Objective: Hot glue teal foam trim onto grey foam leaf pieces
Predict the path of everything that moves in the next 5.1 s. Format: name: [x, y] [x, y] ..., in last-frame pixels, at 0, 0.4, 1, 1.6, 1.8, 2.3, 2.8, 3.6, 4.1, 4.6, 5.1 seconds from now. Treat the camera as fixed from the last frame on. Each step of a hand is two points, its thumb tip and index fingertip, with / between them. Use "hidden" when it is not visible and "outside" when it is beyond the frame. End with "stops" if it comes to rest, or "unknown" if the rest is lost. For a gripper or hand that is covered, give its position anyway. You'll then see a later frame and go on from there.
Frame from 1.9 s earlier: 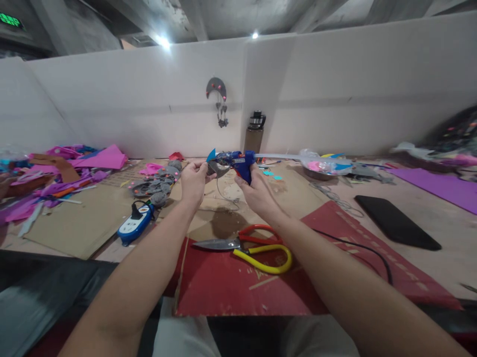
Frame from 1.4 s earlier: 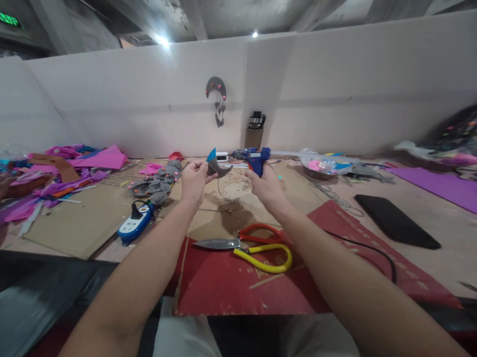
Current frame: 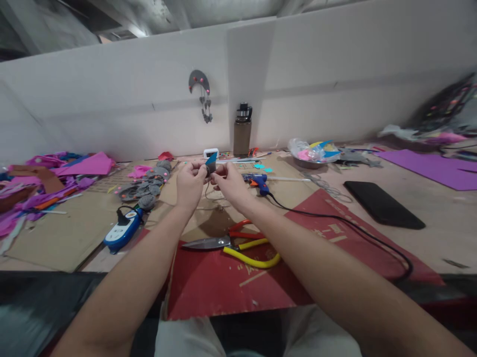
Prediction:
grey foam crescent with teal tip and string: [210, 167] [214, 167] [214, 166] [214, 168] [215, 169] [215, 168] [216, 169] [217, 169] [217, 169] [220, 171] [221, 172]
right hand: [212, 173]/[218, 172] [217, 172]/[220, 175] [217, 173]/[220, 171] [219, 171]/[221, 174] [220, 171]/[221, 174] [220, 172]/[221, 175] [222, 171]/[223, 175] [223, 171]/[225, 173] [223, 171]/[225, 174] [229, 166]/[229, 167] [232, 162]/[231, 163]

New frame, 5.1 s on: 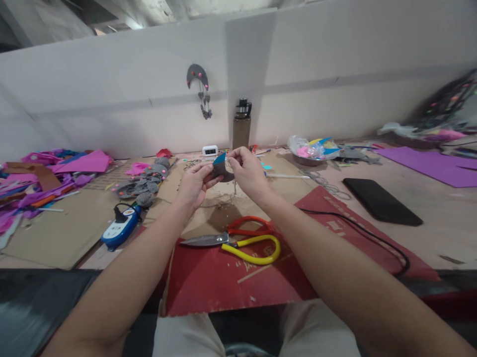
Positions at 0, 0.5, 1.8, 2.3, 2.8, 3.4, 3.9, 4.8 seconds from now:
grey foam crescent with teal tip and string: [219, 169] [218, 169] [214, 177] [214, 180] [225, 171] [220, 167] [195, 159] [183, 166]
left hand: [214, 166]/[212, 164] [213, 166]/[211, 164] [210, 167]/[209, 170] [218, 167]/[218, 167] [221, 167]/[223, 162] [216, 164]/[215, 163] [184, 153]/[183, 154] [173, 161]/[172, 159]
right hand: [230, 158]/[230, 160] [230, 160]/[230, 162] [214, 168]/[221, 171] [209, 170]/[220, 160] [220, 159]/[230, 157] [217, 162]/[225, 161] [209, 180]/[214, 186] [233, 168]/[239, 175]

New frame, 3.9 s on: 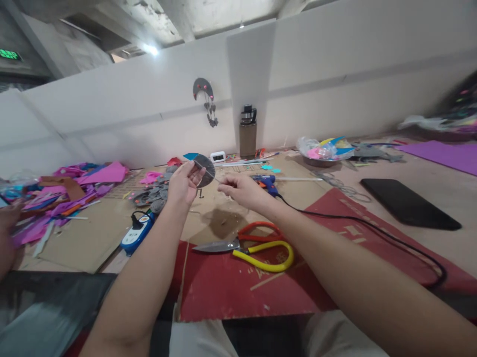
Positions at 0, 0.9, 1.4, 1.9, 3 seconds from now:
grey foam crescent with teal tip and string: [204, 167] [193, 173] [188, 175] [189, 168] [194, 168]
blue hot glue gun: [267, 181] [267, 181] [267, 181] [267, 181] [266, 168]
left hand: [194, 162]/[192, 162] [183, 169]/[182, 167] [177, 171]/[177, 169] [176, 165]/[176, 164] [186, 165]/[186, 166]
right hand: [219, 186]/[223, 192] [241, 173]/[247, 180] [246, 151]/[246, 158] [266, 163]/[270, 171] [255, 180]/[262, 180]

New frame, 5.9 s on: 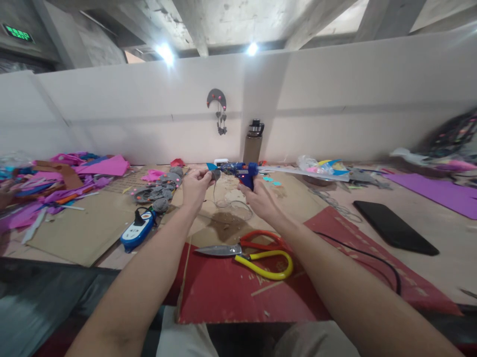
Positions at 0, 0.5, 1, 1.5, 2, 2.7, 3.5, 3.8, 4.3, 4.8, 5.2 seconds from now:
grey foam crescent with teal tip and string: [215, 172] [213, 173] [216, 172] [215, 172] [216, 172] [228, 175] [230, 177] [231, 177] [233, 178] stops
blue hot glue gun: [247, 173] [249, 171] [244, 174] [247, 172] [259, 180] [279, 192] stops
left hand: [213, 171]/[213, 172] [211, 170]/[212, 172] [215, 173]/[216, 173] [213, 170]/[213, 171] [214, 170]/[213, 171] [226, 176]/[227, 173] [230, 175]/[228, 174] stops
right hand: [239, 183]/[242, 185] [241, 182]/[244, 183] [237, 185]/[237, 187] [239, 183]/[241, 185] [252, 188]/[255, 191] [223, 185]/[234, 179] [236, 176]/[238, 180] [237, 176]/[238, 180] [241, 173]/[241, 175] stops

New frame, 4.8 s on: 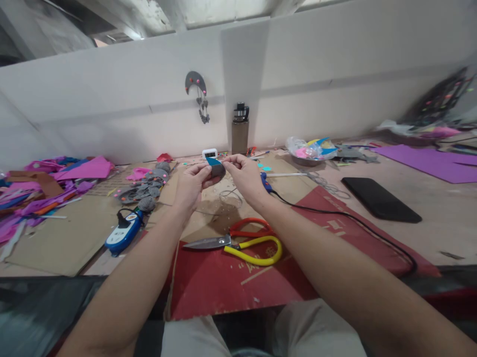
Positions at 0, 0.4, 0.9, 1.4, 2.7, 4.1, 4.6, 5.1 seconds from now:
right hand: [224, 162]/[223, 164] [223, 163]/[223, 166] [221, 166]/[224, 169] [222, 171]/[228, 172] [216, 168]/[223, 171] [220, 168]/[221, 169] [221, 169]/[220, 170] [219, 172]/[220, 172]

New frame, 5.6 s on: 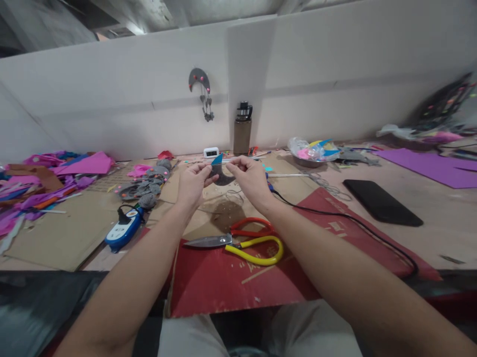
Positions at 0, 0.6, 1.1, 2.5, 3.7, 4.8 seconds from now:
grey foam crescent with teal tip and string: [217, 171] [222, 173] [218, 176] [223, 176] [221, 180] [223, 176]
left hand: [213, 165]/[212, 166] [218, 168]/[217, 167] [214, 169]/[213, 172] [217, 171]/[219, 167] [224, 168]/[224, 171] [225, 171]/[225, 169]

